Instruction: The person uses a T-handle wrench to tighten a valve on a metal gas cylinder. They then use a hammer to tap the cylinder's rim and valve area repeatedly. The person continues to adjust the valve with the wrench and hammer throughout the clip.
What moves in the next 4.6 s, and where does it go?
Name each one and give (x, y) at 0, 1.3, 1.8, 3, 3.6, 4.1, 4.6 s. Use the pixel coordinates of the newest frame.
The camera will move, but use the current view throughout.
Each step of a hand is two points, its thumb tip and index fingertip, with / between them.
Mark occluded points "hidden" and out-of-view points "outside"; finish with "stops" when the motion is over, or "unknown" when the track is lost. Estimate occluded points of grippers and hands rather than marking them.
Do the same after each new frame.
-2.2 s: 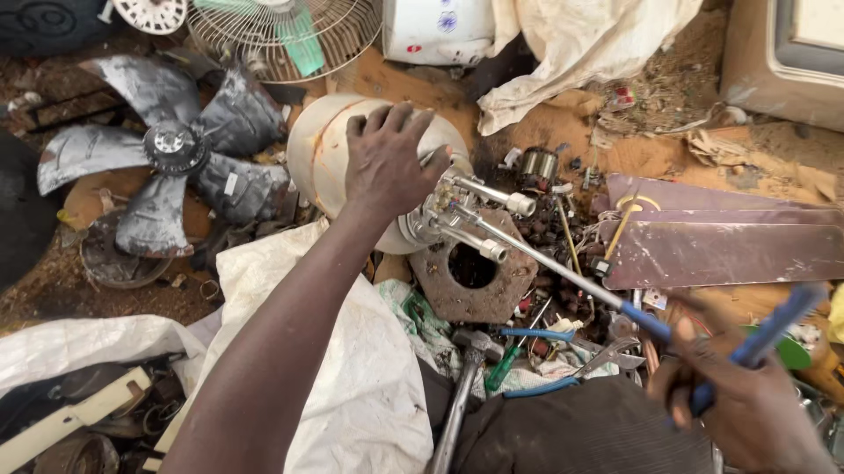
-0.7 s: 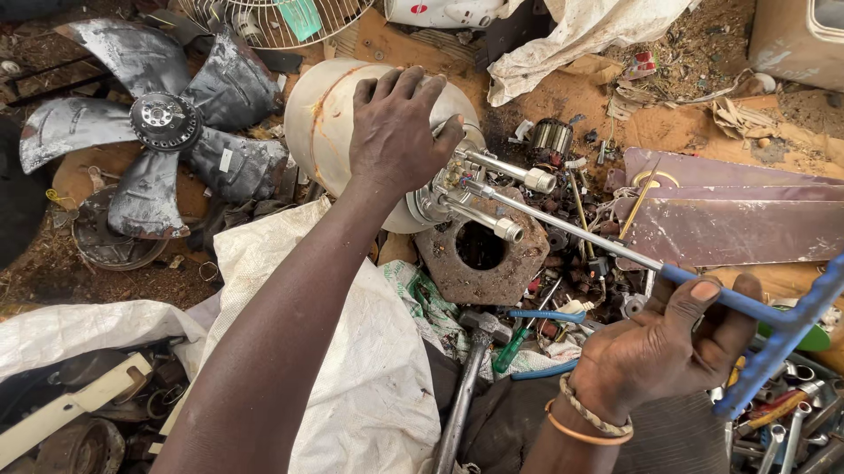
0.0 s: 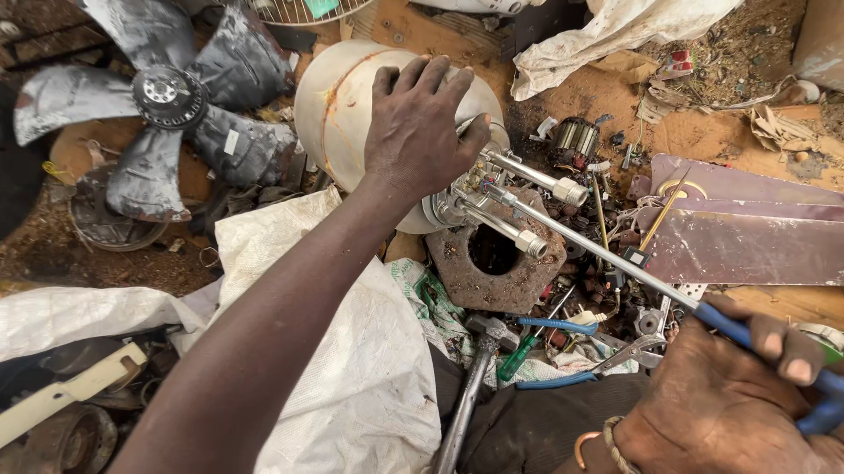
silver metal cylinder with two pipes: (396, 134) (384, 186) (383, 187) (379, 185) (372, 184) (375, 177) (380, 180)
blue T-handle wrench: (666, 290) (678, 363) (669, 368) (668, 369) (549, 366) stops
left hand: (476, 124)/(458, 72) (473, 167)/(456, 112) stops
right hand: (843, 453)/(795, 394) (754, 422)/(808, 399) (764, 409)/(817, 405) (775, 403)/(750, 381) (525, 296)/(534, 280) (481, 245)/(495, 231) (473, 246)/(492, 224)

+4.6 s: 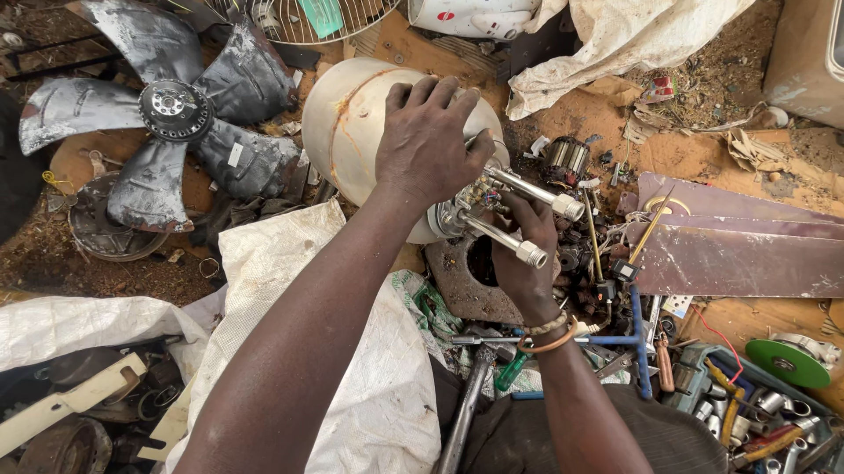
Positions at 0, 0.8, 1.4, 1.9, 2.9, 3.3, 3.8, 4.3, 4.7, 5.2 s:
silver metal cylinder with two pipes: (401, 147) (390, 145) (401, 151) (408, 158) (404, 160) (395, 163) (385, 161) (380, 158) (381, 158) (381, 150)
blue T-handle wrench: (551, 340) (551, 340) (551, 340) (551, 340) (546, 343) (558, 378) (625, 391) (609, 367) (613, 356) (621, 335)
left hand: (484, 136)/(468, 92) (486, 140)/(468, 98) (491, 144)/(474, 100) (480, 136)/(475, 97) (470, 134)/(476, 105) (473, 145)/(476, 106) (466, 144)/(468, 106) (464, 145)/(468, 105) (463, 144)/(469, 107) (472, 139)/(473, 108)
right hand: (483, 213)/(500, 193) (578, 184)/(727, 87) (561, 352)/(563, 339) (535, 385)/(539, 361) (623, 331)/(644, 336) (641, 388)/(643, 380) outside (753, 463)/(743, 445) (771, 448)/(747, 422) (737, 407)/(743, 417)

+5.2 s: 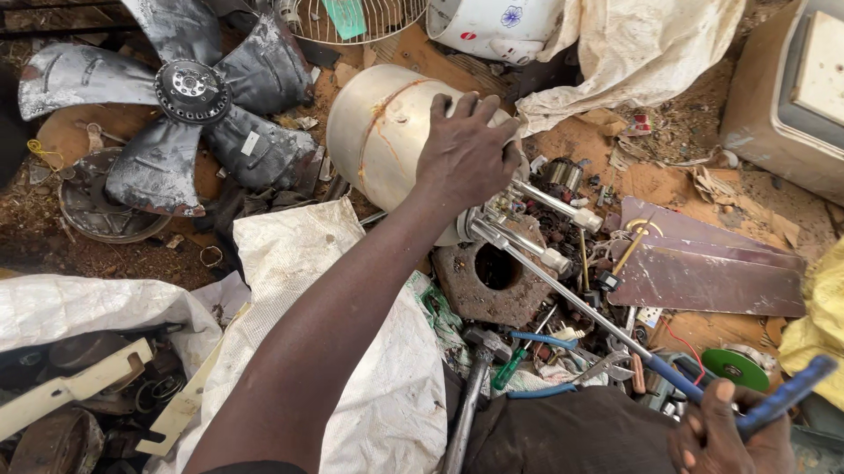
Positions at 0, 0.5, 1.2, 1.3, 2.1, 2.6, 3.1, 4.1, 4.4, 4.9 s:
blue T-handle wrench: (620, 334) (627, 324) (647, 307) (644, 305) (647, 310) (650, 307) stops
right hand: (719, 396)/(720, 405) (773, 372)/(764, 380) (765, 359)/(773, 346) (761, 362)/(772, 344) (749, 357)/(770, 345) (744, 348)/(785, 341) (740, 346)/(761, 340) (735, 336)/(764, 324) (736, 340)/(776, 325) (804, 384)/(785, 337)

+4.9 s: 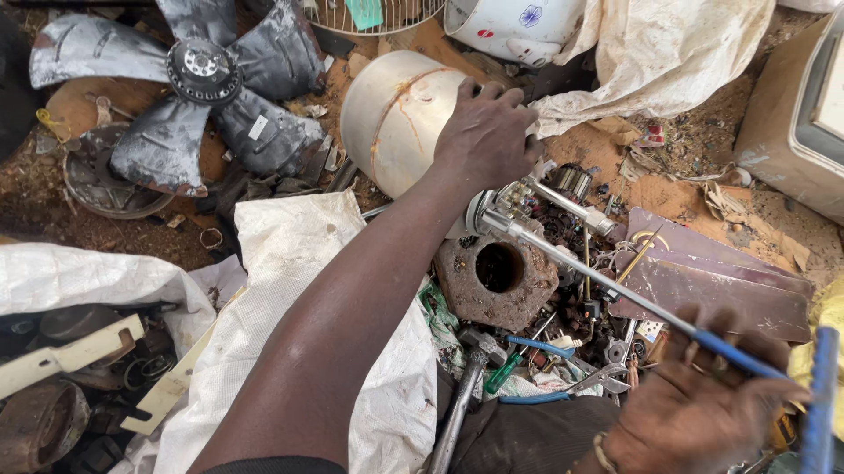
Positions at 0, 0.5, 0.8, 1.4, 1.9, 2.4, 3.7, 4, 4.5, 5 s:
silver metal cylinder with two pipes: (431, 138) (424, 151) (427, 149) (427, 149) (422, 152) (419, 146) (408, 134) stops
blue T-handle wrench: (653, 308) (618, 410) (606, 460) (564, 441) (618, 423) (505, 423) (468, 430) stops
left hand: (529, 141)/(521, 125) (508, 173)/(507, 164) (470, 245)/(473, 241) (475, 228)/(476, 221) (477, 222)/(481, 234) (470, 217)/(487, 225) (419, 202)/(401, 173) (418, 202)/(401, 172) (419, 202)/(399, 170) (413, 197)/(401, 175)
right hand: (810, 403)/(792, 354) (764, 458)/(722, 422) outside/(709, 458) outside/(671, 444) outside outside/(559, 471) (465, 228)/(473, 228) (458, 224)/(471, 221) (459, 226)/(466, 221) (441, 282)/(454, 268)

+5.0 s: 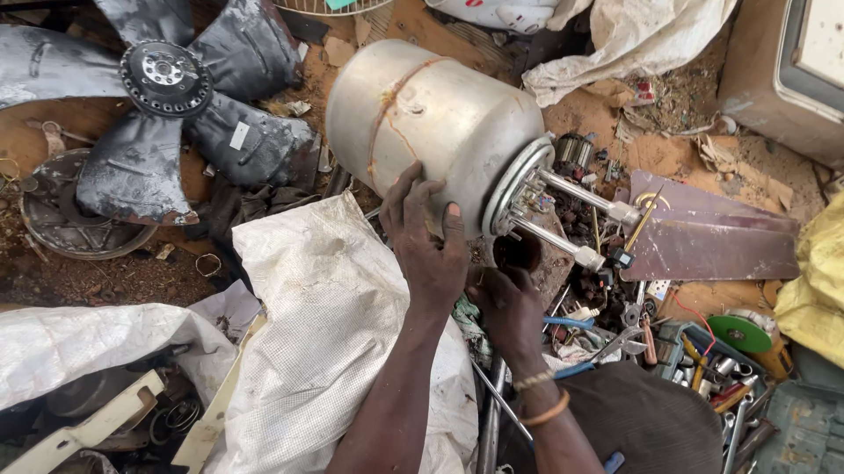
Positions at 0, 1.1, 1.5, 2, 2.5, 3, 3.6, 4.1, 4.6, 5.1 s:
silver metal cylinder with two pipes: (435, 134) (443, 141) (460, 143) (464, 146) (463, 145) (464, 143) (494, 150) (480, 146) (468, 140) (463, 134)
orange-handled screwdriver: (649, 337) (649, 337) (649, 337) (649, 337) (649, 337) (649, 337) (651, 315) (736, 259) (580, 170) (547, 122)
left hand: (455, 208)/(440, 186) (464, 198)/(448, 179) (534, 118)/(526, 87) (526, 118)/(521, 96) (517, 118)/(515, 97) (521, 112)/(513, 92) (555, 112)/(545, 91) (526, 113)/(515, 90) (517, 117)/(503, 92) (515, 117)/(504, 92)
right hand: (478, 284)/(488, 267) (551, 256)/(571, 225) (546, 240)/(561, 220) (501, 237)/(560, 136) (593, 204)/(641, 158) (569, 357)/(550, 326) (689, 328)/(684, 313) (788, 280)/(797, 261) (648, 179)/(653, 162) (574, 59)/(583, 57)

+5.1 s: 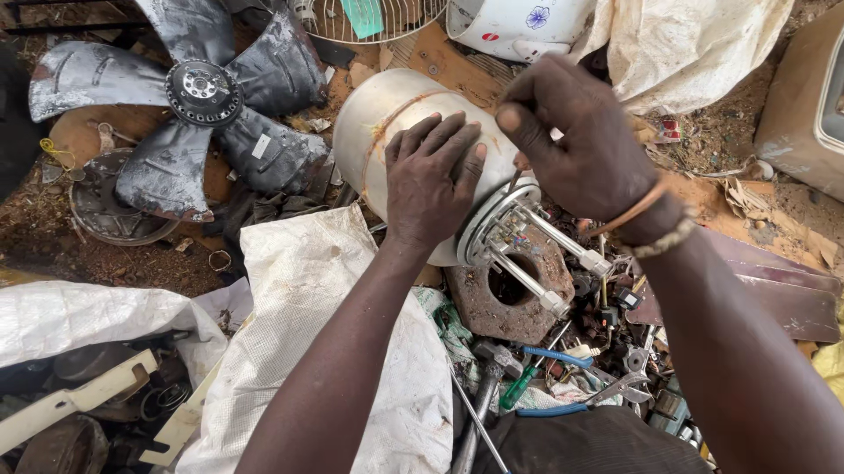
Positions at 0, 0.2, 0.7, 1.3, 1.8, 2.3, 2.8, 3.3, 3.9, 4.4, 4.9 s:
silver metal cylinder with two pipes: (433, 165) (432, 161) (424, 161) (425, 163) (423, 158) (422, 163) (414, 164) (441, 173) (451, 168) (446, 173) (445, 179)
orange-handled screwdriver: (524, 158) (538, 148) (512, 153) (569, 194) (535, 180) (514, 179) (477, 167) (587, 261) (545, 208) (587, 234) hidden
left hand: (480, 152)/(475, 127) (481, 149)/(474, 125) (473, 155)/(467, 131) (472, 156)/(466, 131) (471, 157)/(465, 132) (468, 153)/(466, 130) (469, 155)/(468, 131) (494, 160)/(484, 128) (477, 177)/(471, 142) stops
right hand: (508, 104)/(520, 103) (595, 62)/(570, 87) (537, 42)/(523, 87) (560, 182)/(588, 173) (509, 184)/(530, 172) (482, 188)/(503, 165) (491, 173)/(502, 154) (613, 244)/(617, 250) (583, 172)/(577, 182) (636, 213)/(616, 223) (500, 300)/(494, 283)

